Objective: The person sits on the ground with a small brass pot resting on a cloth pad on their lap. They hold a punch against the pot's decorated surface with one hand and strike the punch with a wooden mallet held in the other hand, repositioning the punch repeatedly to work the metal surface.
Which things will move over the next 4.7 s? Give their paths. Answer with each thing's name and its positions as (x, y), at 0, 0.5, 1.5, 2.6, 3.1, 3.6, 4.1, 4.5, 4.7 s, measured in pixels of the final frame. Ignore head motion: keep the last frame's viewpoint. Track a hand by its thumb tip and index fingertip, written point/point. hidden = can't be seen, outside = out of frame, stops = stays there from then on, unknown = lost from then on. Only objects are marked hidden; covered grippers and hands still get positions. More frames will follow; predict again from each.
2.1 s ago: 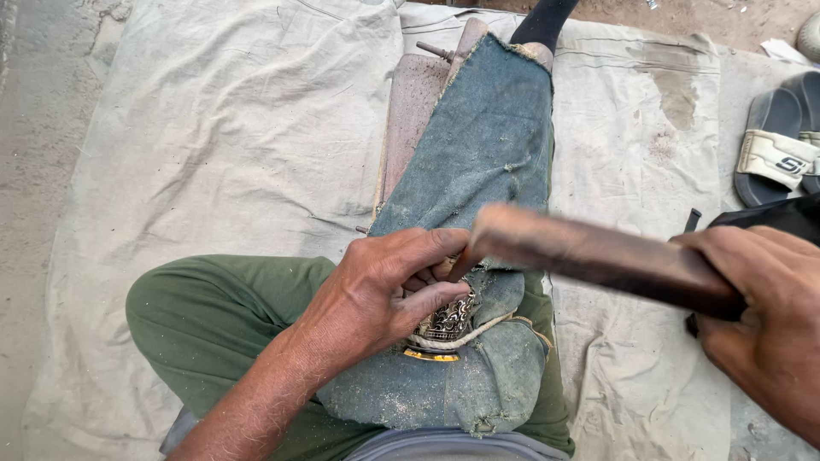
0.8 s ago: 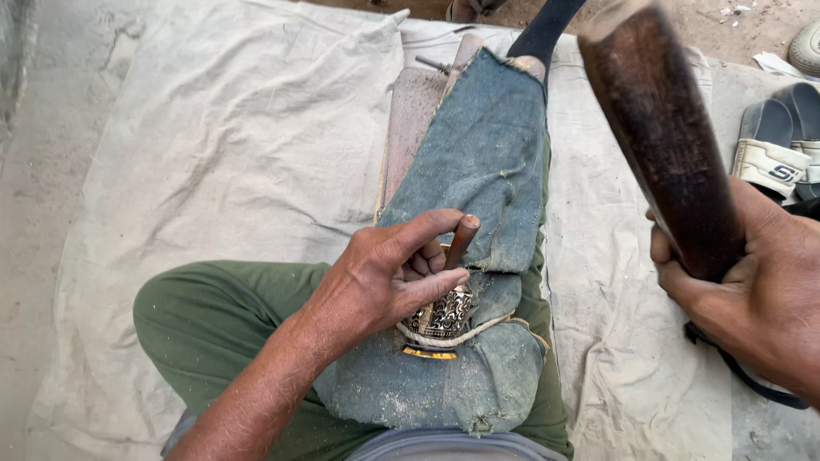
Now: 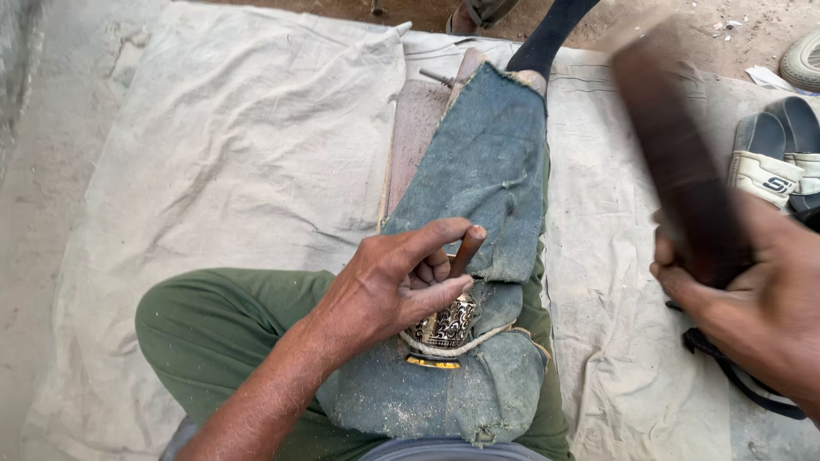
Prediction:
dark wooden mallet: (682, 166) (652, 202) (775, 201) hidden hidden (603, 364) (721, 393) (675, 341) (707, 335)
small brown punch: (464, 255) (468, 257) (469, 263) (407, 263) (384, 257) (478, 260) (501, 284) stops
left hand: (464, 293)/(469, 229) (466, 293)/(476, 231) (464, 290)/(483, 235) (405, 296)/(398, 247) (404, 290)/(395, 252) (471, 299)/(488, 240) (482, 316)/(530, 269) stops
right hand: (681, 284)/(665, 243) (653, 275)/(654, 247) (676, 263)/(684, 242) (482, 322)/(484, 250) (525, 396)/(517, 320) (562, 410)/(575, 352) (613, 399)/(641, 383) (610, 395)/(640, 370) (610, 388)/(644, 359)

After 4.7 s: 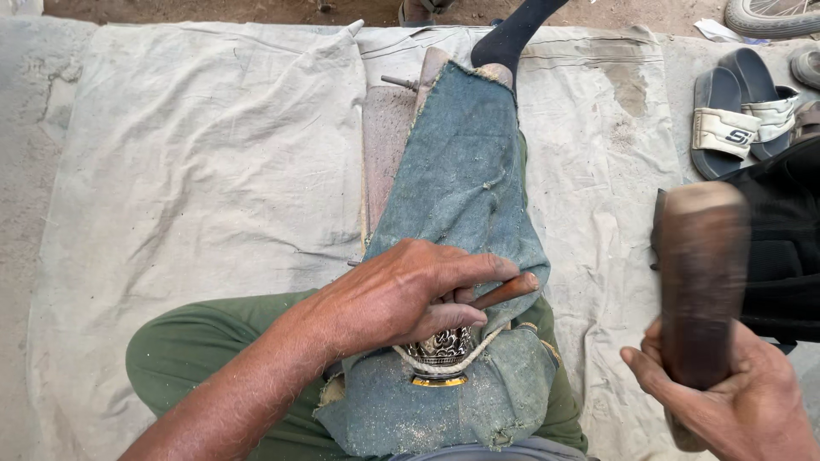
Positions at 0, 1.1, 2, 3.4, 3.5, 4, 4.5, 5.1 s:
dark wooden mallet: (700, 301) (741, 365) (758, 386) (717, 366) (580, 361) (697, 339) (706, 381) (685, 358)
small brown punch: (502, 293) (510, 310) (514, 319) (510, 306) (504, 301) (508, 308) (509, 308) (494, 286)
left hand: (479, 328)/(520, 273) (479, 339)/(530, 289) (484, 343)/(542, 304) (475, 337)/(530, 294) (478, 332)/(528, 287) (485, 346)/(520, 299) (477, 333)/(524, 296) (482, 326)/(510, 274)
right hand: (615, 366)/(643, 332) (662, 389)/(659, 380) (633, 415)/(646, 392) (597, 373)/(621, 358) (571, 417)/(593, 399) (605, 399)/(627, 362) (609, 390)/(634, 369) (589, 378)/(613, 360)

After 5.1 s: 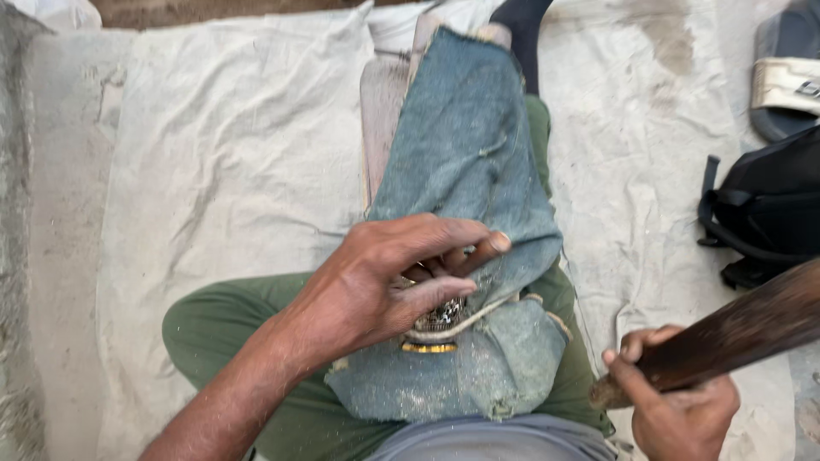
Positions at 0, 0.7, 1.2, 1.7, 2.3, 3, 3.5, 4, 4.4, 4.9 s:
dark wooden mallet: (717, 339) (603, 223) (571, 226) (566, 221) (520, 160) (559, 218) (600, 132) (578, 230) (591, 255) (571, 233)
small brown punch: (479, 256) (418, 263) (426, 267) (421, 256) (427, 255) (430, 257) (423, 268) (433, 264) (440, 271) (444, 265)
left hand: (468, 297)/(495, 244) (444, 281)/(415, 244) (444, 280)/(414, 234) (442, 276)/(415, 229) (441, 274)/(417, 228) (442, 275)/(420, 236) (441, 285)/(421, 240) (451, 292)/(430, 241) (451, 293)/(440, 238) (454, 292)/(446, 243)
right hand: (608, 359)/(635, 340) (672, 256)/(675, 200) (647, 245)/(625, 190) (624, 251)/(605, 198) (587, 244)/(581, 194) (603, 246)/(594, 194) (602, 240)/(616, 213) (650, 273)/(654, 224) (637, 275)/(642, 225) (648, 282)/(644, 232)

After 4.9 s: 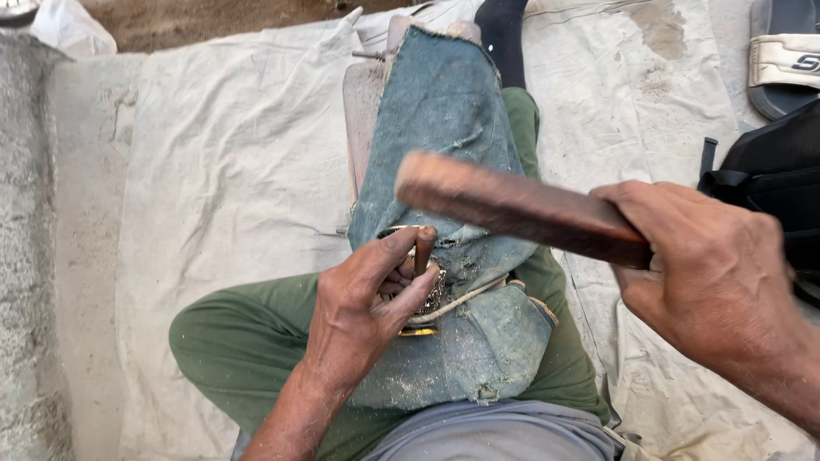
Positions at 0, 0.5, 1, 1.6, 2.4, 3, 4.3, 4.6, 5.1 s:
dark wooden mallet: (551, 218) (582, 164) (588, 202) (597, 165) (692, 205) (511, 223) (504, 198) (453, 180) (467, 184)
small brown punch: (423, 252) (425, 253) (430, 256) (427, 254) (423, 249) (427, 251) (378, 252) (382, 249) (387, 247)
left hand: (434, 278)/(423, 231) (432, 278)/(425, 233) (433, 281)/(426, 229) (436, 279)/(427, 232) (436, 278)/(430, 230) (436, 273)/(420, 226) (412, 259)/(384, 252) (414, 259)/(381, 236) (414, 255)/(386, 237)
right hand: (629, 261)/(622, 212) (613, 244)/(603, 195) (631, 251)/(636, 215) (578, 275)/(609, 238) (597, 289)/(619, 260) (566, 270)/(591, 236) (621, 210)/(595, 159) (595, 220)/(567, 162) (606, 230)/(576, 171)

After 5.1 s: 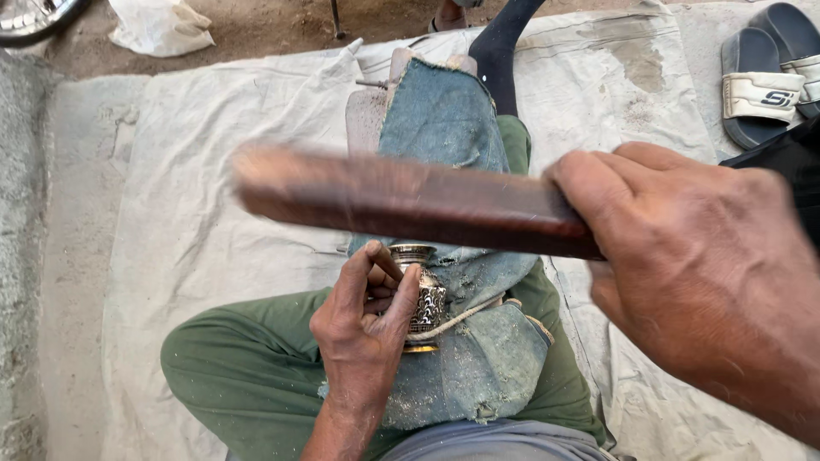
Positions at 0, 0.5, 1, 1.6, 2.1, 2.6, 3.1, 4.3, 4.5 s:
dark wooden mallet: (468, 205) (526, 225) (529, 218) (503, 143) (467, 156) (572, 96) (576, 206) (725, 120) (672, 161)
small brown punch: (388, 265) (392, 266) (391, 263) (398, 258) (395, 262) (409, 252) (346, 272) (416, 232) (434, 248)
left hand: (415, 273)/(388, 255) (413, 271)/(385, 244) (416, 273)/(389, 241) (416, 270)/(389, 235) (420, 271)/(391, 241) (427, 270)/(403, 238) (373, 290)/(349, 255) (428, 269)/(419, 226) (439, 282)/(435, 223)
right hand: (600, 249)/(571, 194) (613, 237)/(595, 203) (608, 242)/(579, 190) (617, 238)/(613, 197) (597, 239)/(587, 183) (574, 197)/(576, 148) (549, 302)/(557, 271) (594, 265)/(620, 232) (614, 271)/(639, 233)

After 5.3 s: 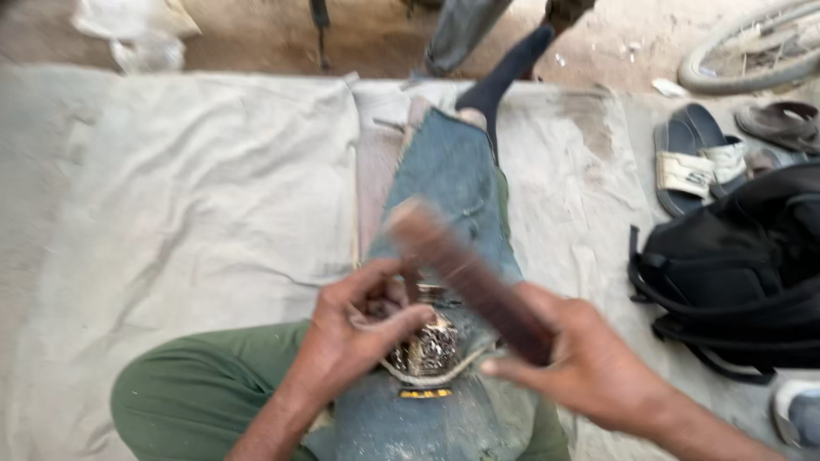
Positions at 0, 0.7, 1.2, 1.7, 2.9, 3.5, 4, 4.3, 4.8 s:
dark wooden mallet: (484, 292) (601, 268) (590, 284) (671, 272) (636, 351) (767, 346) (647, 375) (658, 366) (646, 348)
small brown punch: (411, 284) (448, 290) (454, 295) (460, 300) (476, 315) (478, 321) (480, 323) (478, 320) (481, 312)
left hand: (427, 313)/(417, 279) (450, 328)/(450, 268) (454, 332)/(459, 273) (454, 336)/(470, 280) (458, 345)/(488, 293) (459, 349)/(494, 296) (462, 348)/(500, 297) (460, 349)/(498, 301) (460, 347)/(498, 293)
right hand: (482, 363)/(493, 312) (605, 336)/(629, 291) (625, 341)/(643, 305) (623, 350)/(649, 327) (649, 393)/(651, 361) (685, 355)/(676, 367) (665, 424)/(674, 385) (639, 407)/(663, 372) (623, 398)/(660, 368)

